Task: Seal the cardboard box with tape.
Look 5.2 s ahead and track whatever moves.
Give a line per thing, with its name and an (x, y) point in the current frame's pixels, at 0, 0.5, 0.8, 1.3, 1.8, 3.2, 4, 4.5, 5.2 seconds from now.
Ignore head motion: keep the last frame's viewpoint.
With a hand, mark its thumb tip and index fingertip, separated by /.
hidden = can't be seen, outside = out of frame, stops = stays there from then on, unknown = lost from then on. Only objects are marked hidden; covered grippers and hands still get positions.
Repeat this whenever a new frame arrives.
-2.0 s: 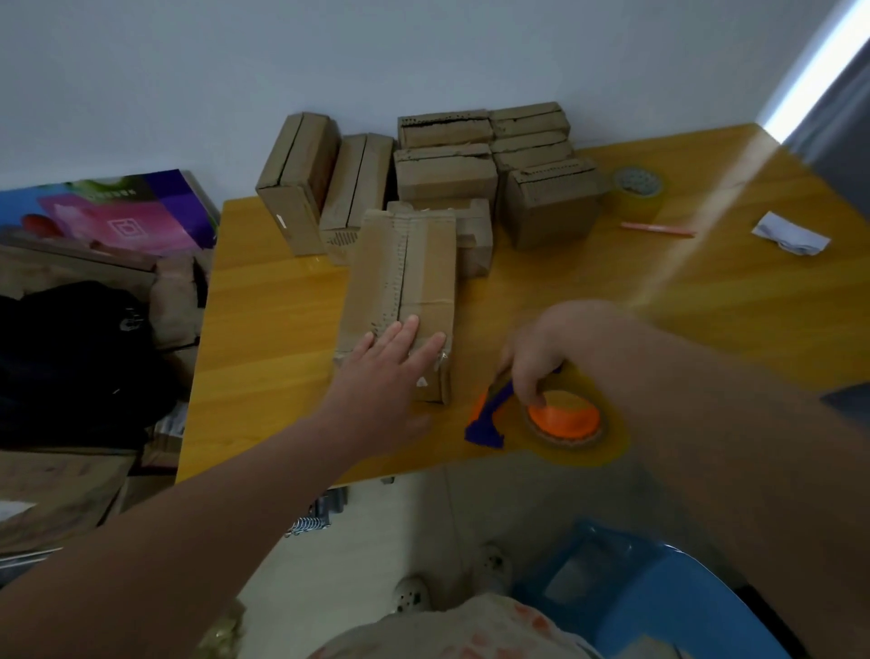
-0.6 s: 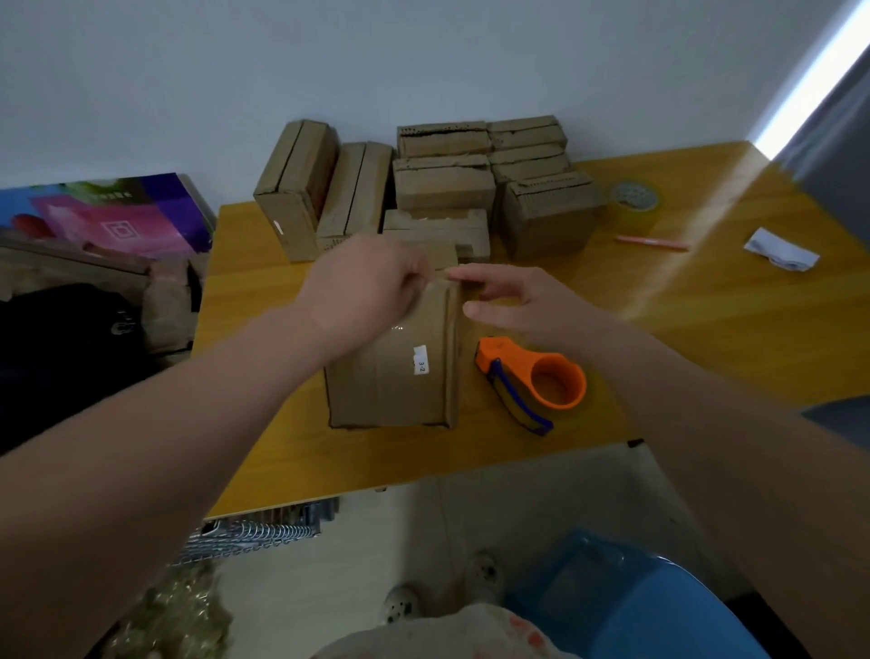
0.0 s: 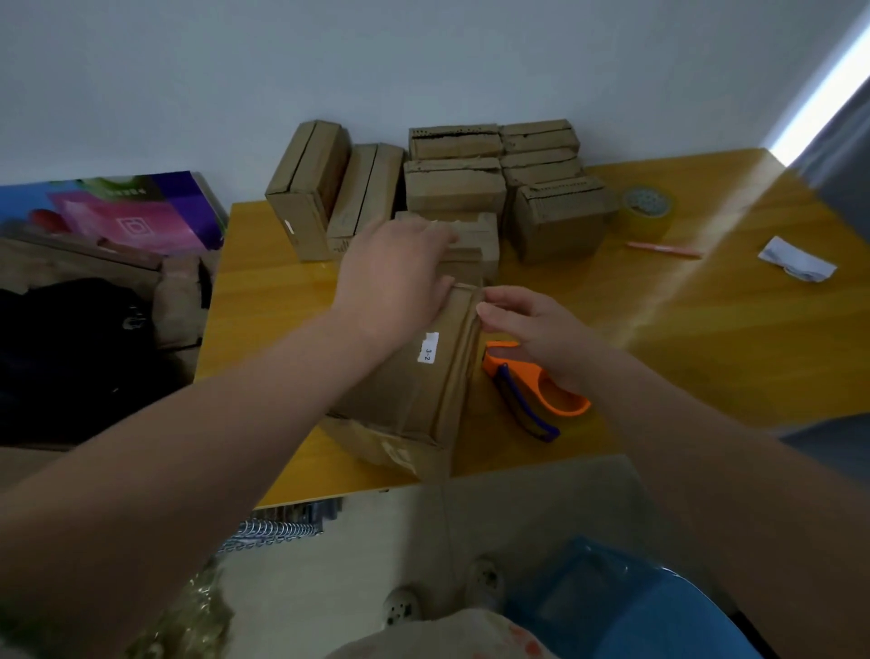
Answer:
large cardboard box: (405, 374) (392, 368) (388, 367) (390, 366) (384, 370) (374, 380) (367, 384) (380, 391) (465, 266)
left hand: (448, 271)/(449, 238) (453, 353)/(456, 303) (448, 360)/(452, 307) (425, 343)/(454, 295) (392, 318)/(356, 255) (402, 358)/(411, 307) (383, 344)/(403, 342) (438, 407)/(407, 298) (448, 260)/(402, 113)
right hand: (476, 308)/(467, 295) (459, 317)/(459, 306) (456, 297)/(460, 303) (484, 245)/(480, 281) (411, 298)/(411, 256) (421, 348)/(434, 277) (400, 384)/(400, 283) (463, 396)/(457, 340) (606, 234)/(598, 242)

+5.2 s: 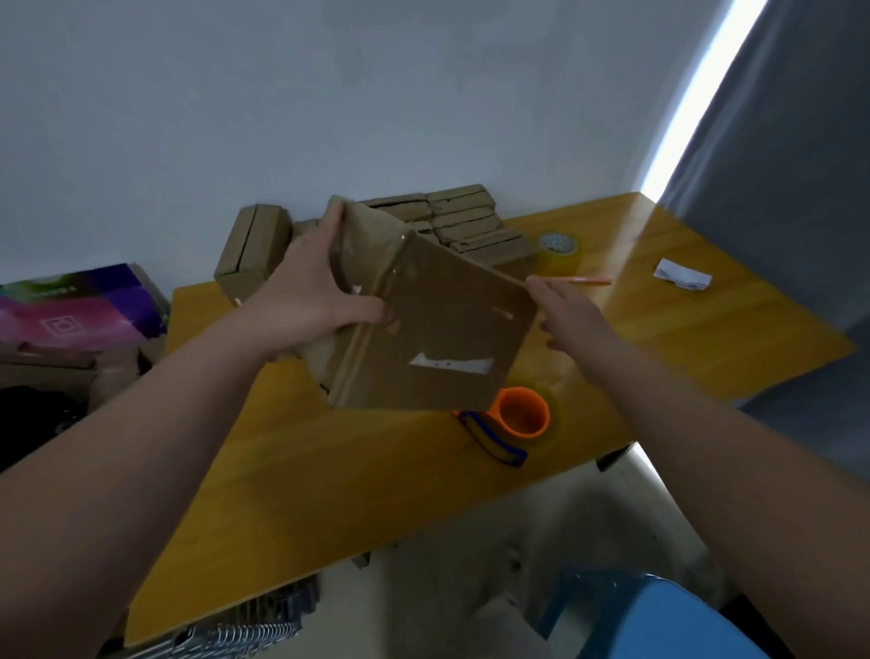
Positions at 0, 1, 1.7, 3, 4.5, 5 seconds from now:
large cardboard box: (419, 315) (646, 205) (701, 260) stops
orange and blue tape dispenser: (510, 419) (510, 419) (500, 424) (613, 275) (645, 299) (639, 314)
left hand: (405, 312)/(346, 197) (528, 271)/(506, 250) (478, 413)/(495, 381) (554, 280)/(583, 286) (500, 308)/(508, 311) (506, 327)/(515, 342)
right hand: (528, 274)/(524, 281) (626, 277)/(638, 297) (508, 411)/(516, 397) (648, 278)/(619, 216) (671, 321)/(638, 258) (660, 323)/(624, 274)

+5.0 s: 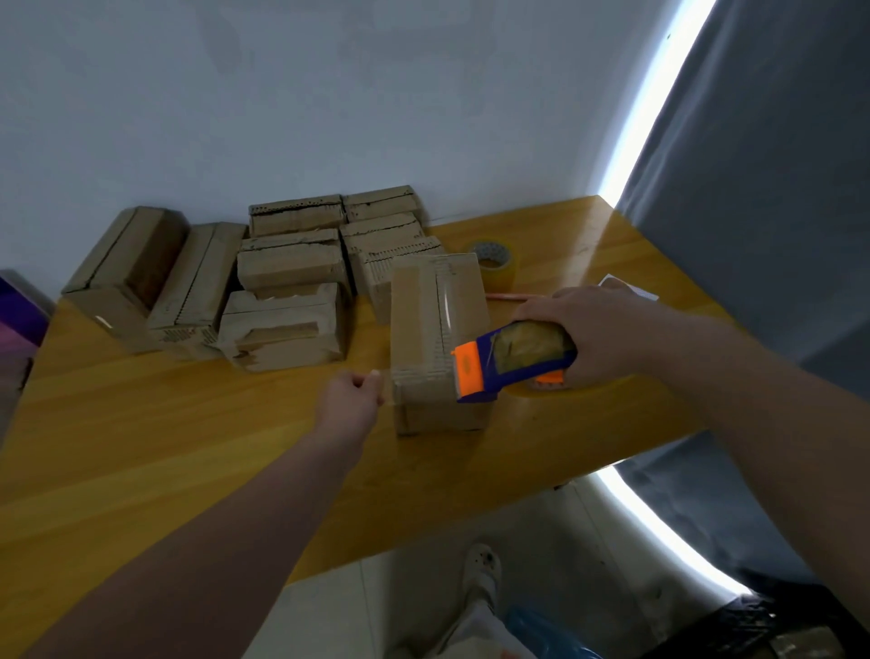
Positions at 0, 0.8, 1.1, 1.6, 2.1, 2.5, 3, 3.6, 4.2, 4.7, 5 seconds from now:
large cardboard box: (440, 340) (435, 336) (408, 338) (408, 351) (409, 351) (410, 353) (413, 349) (411, 348) (369, 391) (364, 403) (360, 402)
orange and blue tape dispenser: (523, 359) (519, 365) (463, 391) (508, 399) (551, 419) (513, 419) (522, 431) (521, 408) (493, 425) stops
left hand: (372, 367)/(380, 386) (424, 392)/(388, 331) (406, 420)/(400, 340) (404, 440)/(404, 348) (395, 443)/(416, 357) (407, 445)/(434, 367) (404, 435)/(438, 366) (378, 426)/(400, 390) (402, 286)/(408, 294) (414, 363)/(429, 332) (411, 361)/(427, 329)
right hand: (526, 381)/(496, 316) (537, 394)/(507, 325) (486, 423)/(463, 351) (525, 434)/(495, 358) (573, 452)/(537, 373) (518, 434)/(491, 376) (527, 426)/(501, 391) (519, 424)/(514, 382) (442, 331)/(423, 312) (443, 349)/(435, 336) (430, 341)/(436, 338)

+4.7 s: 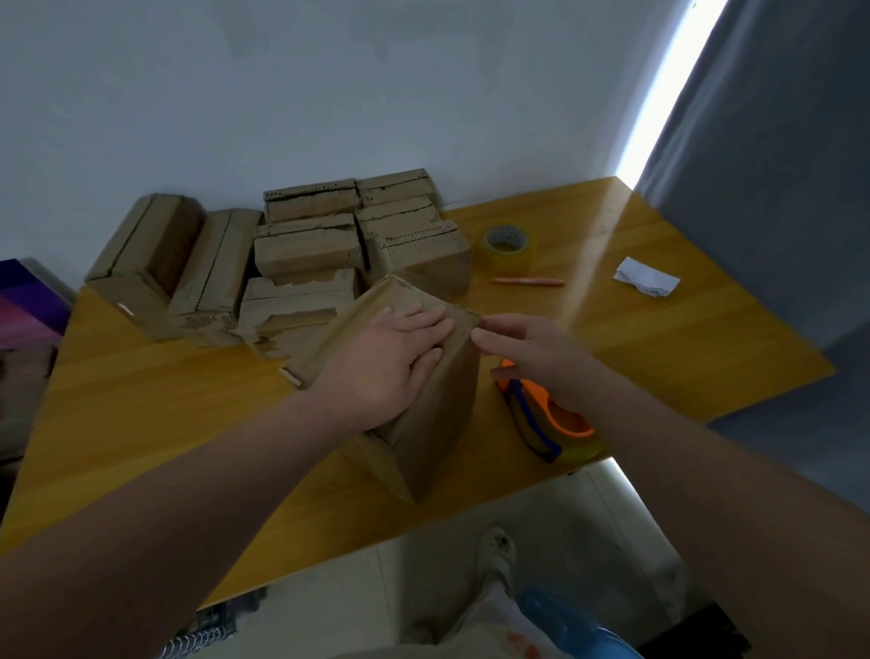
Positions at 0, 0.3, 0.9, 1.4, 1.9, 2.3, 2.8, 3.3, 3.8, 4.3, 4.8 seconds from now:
large cardboard box: (394, 385) (391, 384) (393, 385) (395, 385) (399, 387) (408, 394) (412, 397) (408, 397) (403, 398) (402, 399) (403, 406)
left hand: (442, 345)/(454, 315) (438, 343)/(453, 311) (424, 343)/(450, 316) (412, 326)/(376, 273) (411, 325)/(401, 275) (414, 328)/(421, 289) (410, 351)/(419, 320) (408, 350)/(412, 324) (380, 343)/(385, 343) (390, 343)/(391, 341) (386, 355)/(387, 346)
right hand: (469, 331)/(461, 319) (456, 323)/(462, 320) (471, 279)/(484, 326) (428, 284)/(408, 268) (432, 286)/(414, 268) (430, 299)/(424, 285) (429, 302)/(432, 326) (425, 295)/(421, 288) (396, 360)/(388, 293) (425, 382)/(428, 295) (393, 390)/(394, 297)

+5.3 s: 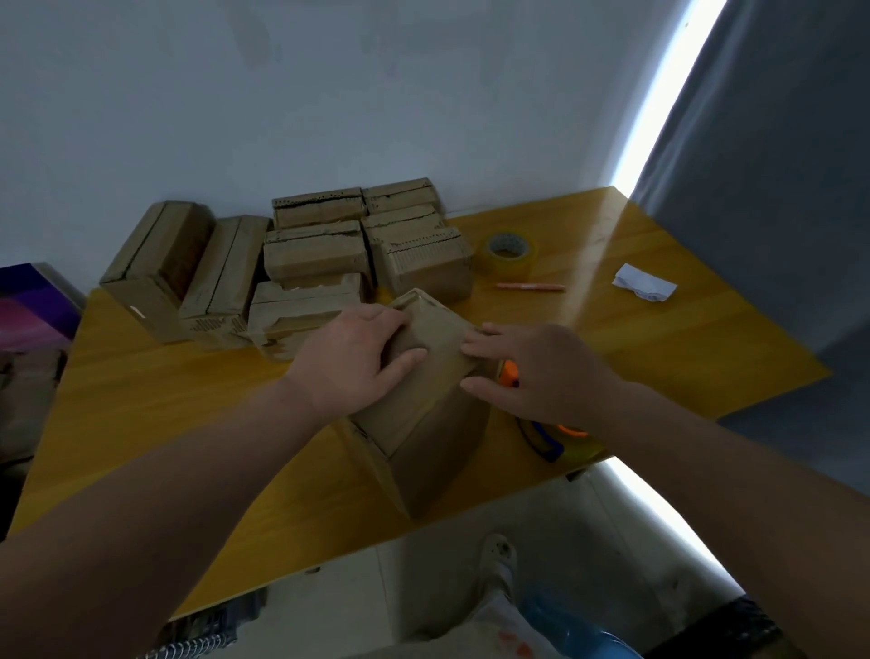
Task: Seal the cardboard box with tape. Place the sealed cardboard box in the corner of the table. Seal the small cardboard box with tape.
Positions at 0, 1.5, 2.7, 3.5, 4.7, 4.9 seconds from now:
large cardboard box: (415, 401) (600, 181) stops
orange and blue tape dispenser: (551, 431) (551, 431) (551, 431) (551, 431) (545, 394) (532, 347)
small cardboard box: (427, 264) (427, 264) (427, 264) (429, 264) (436, 379) (433, 384)
left hand: (427, 347)/(408, 316) (562, 140)/(562, 114) (504, 198)/(504, 194) (442, 277)/(415, 238) (412, 408)/(435, 366) (404, 411)/(433, 368)
right hand: (458, 377)/(452, 340) (685, 136)/(681, 171) (619, 185)/(641, 173) (495, 233)/(498, 231) (534, 405)/(537, 379) (528, 334)/(550, 319)

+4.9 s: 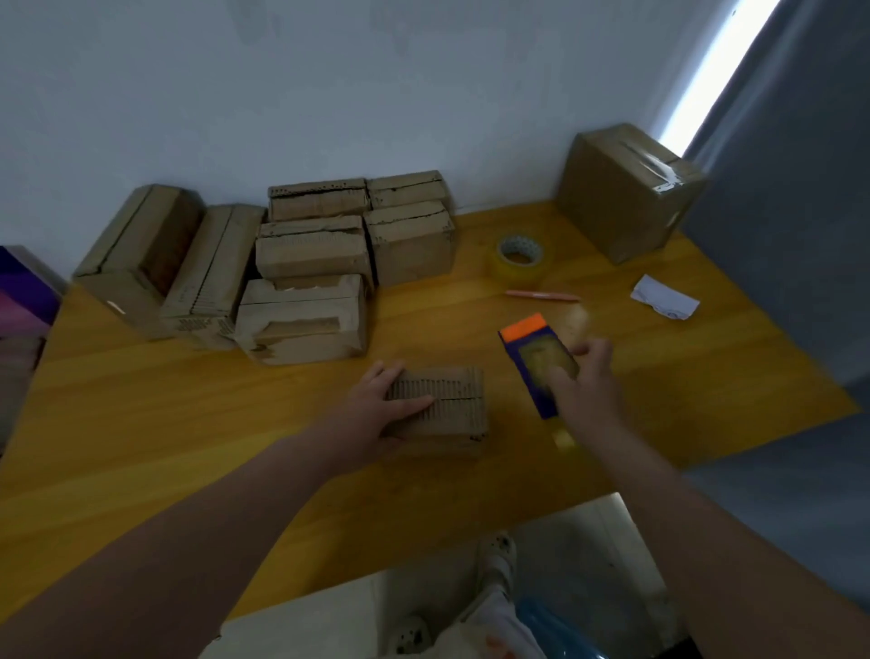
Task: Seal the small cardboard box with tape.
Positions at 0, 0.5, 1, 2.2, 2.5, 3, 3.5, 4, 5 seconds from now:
orange and blue tape dispenser: (544, 370) (440, 350) (449, 356) (468, 352) (471, 347) (468, 346) (448, 349) (455, 373) (435, 385)
small cardboard box: (435, 409) (426, 432) stops
left hand: (401, 437)/(436, 391) (384, 436)/(409, 393) (361, 345)/(384, 366) (421, 382)/(422, 373) (416, 368)/(418, 363) (383, 353)/(388, 371) (364, 341)/(373, 341) (363, 354)/(368, 362) (360, 386)/(360, 408)
right hand: (543, 363)/(569, 348) (439, 378)/(435, 315) (460, 390)/(449, 318) (490, 388)/(476, 315) (494, 383)/(479, 311) (492, 375)/(472, 302) (471, 380)/(445, 293) (476, 402)/(443, 315) (421, 393)/(393, 328)

